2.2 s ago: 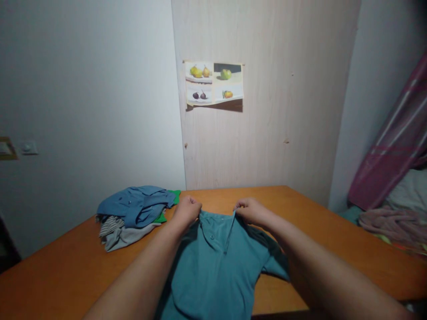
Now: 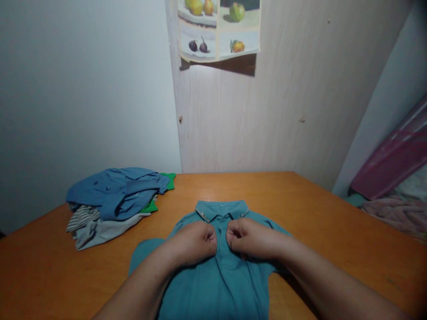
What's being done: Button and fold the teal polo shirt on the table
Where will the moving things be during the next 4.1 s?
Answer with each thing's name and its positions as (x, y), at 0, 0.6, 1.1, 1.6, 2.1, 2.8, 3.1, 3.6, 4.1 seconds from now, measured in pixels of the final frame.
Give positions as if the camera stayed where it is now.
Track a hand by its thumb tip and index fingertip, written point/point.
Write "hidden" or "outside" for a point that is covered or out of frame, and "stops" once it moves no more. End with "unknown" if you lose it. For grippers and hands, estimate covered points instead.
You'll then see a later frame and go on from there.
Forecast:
teal polo shirt: (219, 271) (220, 269) (220, 269) (220, 269) (221, 265) (222, 256) (220, 257) (219, 255) (222, 261)
left hand: (211, 248)/(214, 253) (215, 253)/(218, 253) (214, 255)/(220, 252) (217, 253)/(220, 253) (223, 238)/(222, 239) (228, 219)/(226, 222) (224, 230)/(222, 229) (221, 236)/(220, 229) (222, 232)/(218, 224)
right hand: (236, 248)/(234, 248) (239, 249)/(234, 249) (239, 249)/(229, 247) (238, 246)/(230, 245) (236, 239)/(230, 234) (232, 221)/(234, 221) (231, 228)/(231, 229) (229, 233)/(228, 231) (229, 238)/(226, 237)

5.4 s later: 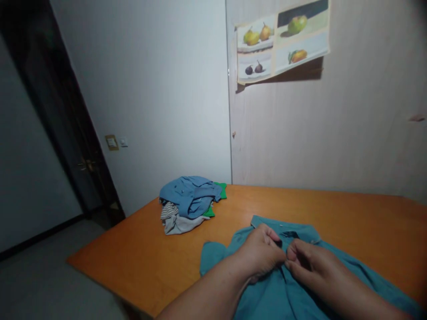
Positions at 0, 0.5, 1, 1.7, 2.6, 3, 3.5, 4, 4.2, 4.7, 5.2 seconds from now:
teal polo shirt: (279, 286) (278, 276) (273, 269) (283, 291) (287, 286) (285, 286) (280, 284) (281, 279) stops
left hand: (284, 261)/(277, 240) (285, 259)/(274, 240) (283, 259)/(273, 239) (281, 257)/(287, 242) (287, 262)/(275, 233) (291, 265)/(268, 230) (280, 240)/(267, 228) (273, 243)/(278, 245) (274, 244)/(280, 248) (276, 249)/(281, 251) (279, 247)/(282, 248)
right hand: (289, 264)/(293, 269) (283, 263)/(287, 270) (282, 255)/(291, 265) (293, 257)/(293, 259) (296, 247)/(291, 227) (299, 249)/(292, 230) (302, 250)/(290, 226) (297, 253)/(286, 228) (301, 252)/(292, 241) (303, 258)/(294, 253) (302, 254)/(297, 253)

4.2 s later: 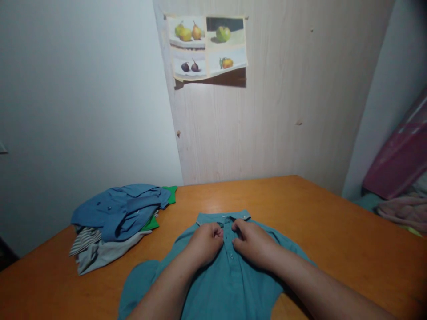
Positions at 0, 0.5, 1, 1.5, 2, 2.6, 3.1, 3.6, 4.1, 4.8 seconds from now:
teal polo shirt: (224, 274) (225, 275) (225, 273) (226, 283) (226, 282) (226, 282) (226, 282) (226, 279) (225, 276) (224, 273)
left hand: (218, 240)/(223, 242) (220, 245)/(224, 244) (222, 241)/(224, 242) (225, 240)/(226, 237) (226, 237)/(226, 235) (227, 238)/(227, 237) (228, 237)/(226, 236) (225, 236)/(223, 232) (228, 233)/(219, 225) (225, 234)/(220, 222)
right hand: (238, 240)/(232, 232) (240, 245)/(234, 242) (239, 242)/(235, 242) (235, 237)/(234, 237) (234, 239)/(233, 237) (235, 239)/(232, 240) (233, 238)/(231, 241) (232, 239)/(232, 240) (230, 237)/(231, 239) (230, 234)/(230, 236)

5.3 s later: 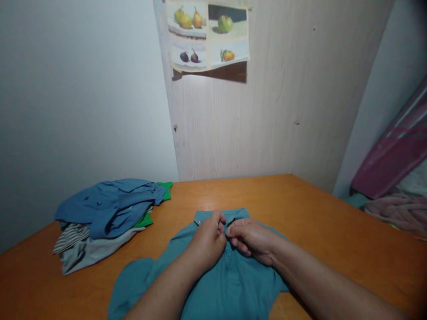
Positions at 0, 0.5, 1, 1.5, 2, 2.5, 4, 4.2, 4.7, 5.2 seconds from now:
left hand: (222, 236)/(226, 225) (218, 231)/(219, 223) (216, 229)/(214, 237) (214, 227)/(219, 229) (213, 223)/(215, 226) (219, 227)/(220, 224) (223, 217)/(221, 219) (227, 220)/(224, 221) (229, 223)/(224, 225) (230, 223)/(226, 226)
right hand: (229, 235)/(233, 240) (230, 233)/(230, 234) (226, 220)/(226, 209) (222, 225)/(219, 220) (222, 225)/(224, 231) (234, 229)/(227, 219) (231, 222)/(224, 221) (231, 221)/(225, 221) (233, 221)/(232, 223) (231, 221)/(233, 221)

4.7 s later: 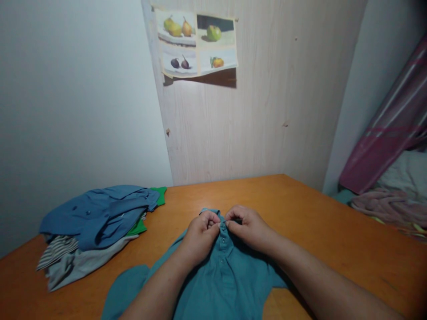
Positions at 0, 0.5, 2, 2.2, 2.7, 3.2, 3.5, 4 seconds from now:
left hand: (223, 225)/(219, 227) (224, 225)/(220, 228) (222, 234)/(216, 219) (223, 233)/(216, 218) (224, 231)/(214, 217) (221, 229)/(214, 217) (218, 218)/(212, 218) (204, 211)/(202, 213)
right hand: (228, 223)/(227, 225) (226, 223)/(227, 223) (227, 232)/(225, 224) (225, 231)/(224, 225) (223, 225)/(229, 227) (222, 226)/(230, 229) (227, 211)/(228, 227) (226, 213)/(221, 223)

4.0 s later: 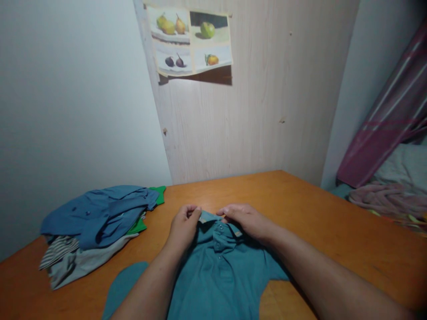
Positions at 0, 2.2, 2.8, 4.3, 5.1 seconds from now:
teal polo shirt: (216, 271) (215, 267) (213, 268) (207, 271) (210, 275)
left hand: (203, 208)/(200, 211) (192, 209)/(192, 208) (176, 208)/(176, 204) (173, 215)/(172, 211) (202, 230)/(204, 234)
right hand: (224, 209)/(219, 219) (237, 204)/(241, 209) (245, 200)/(243, 197) unknown

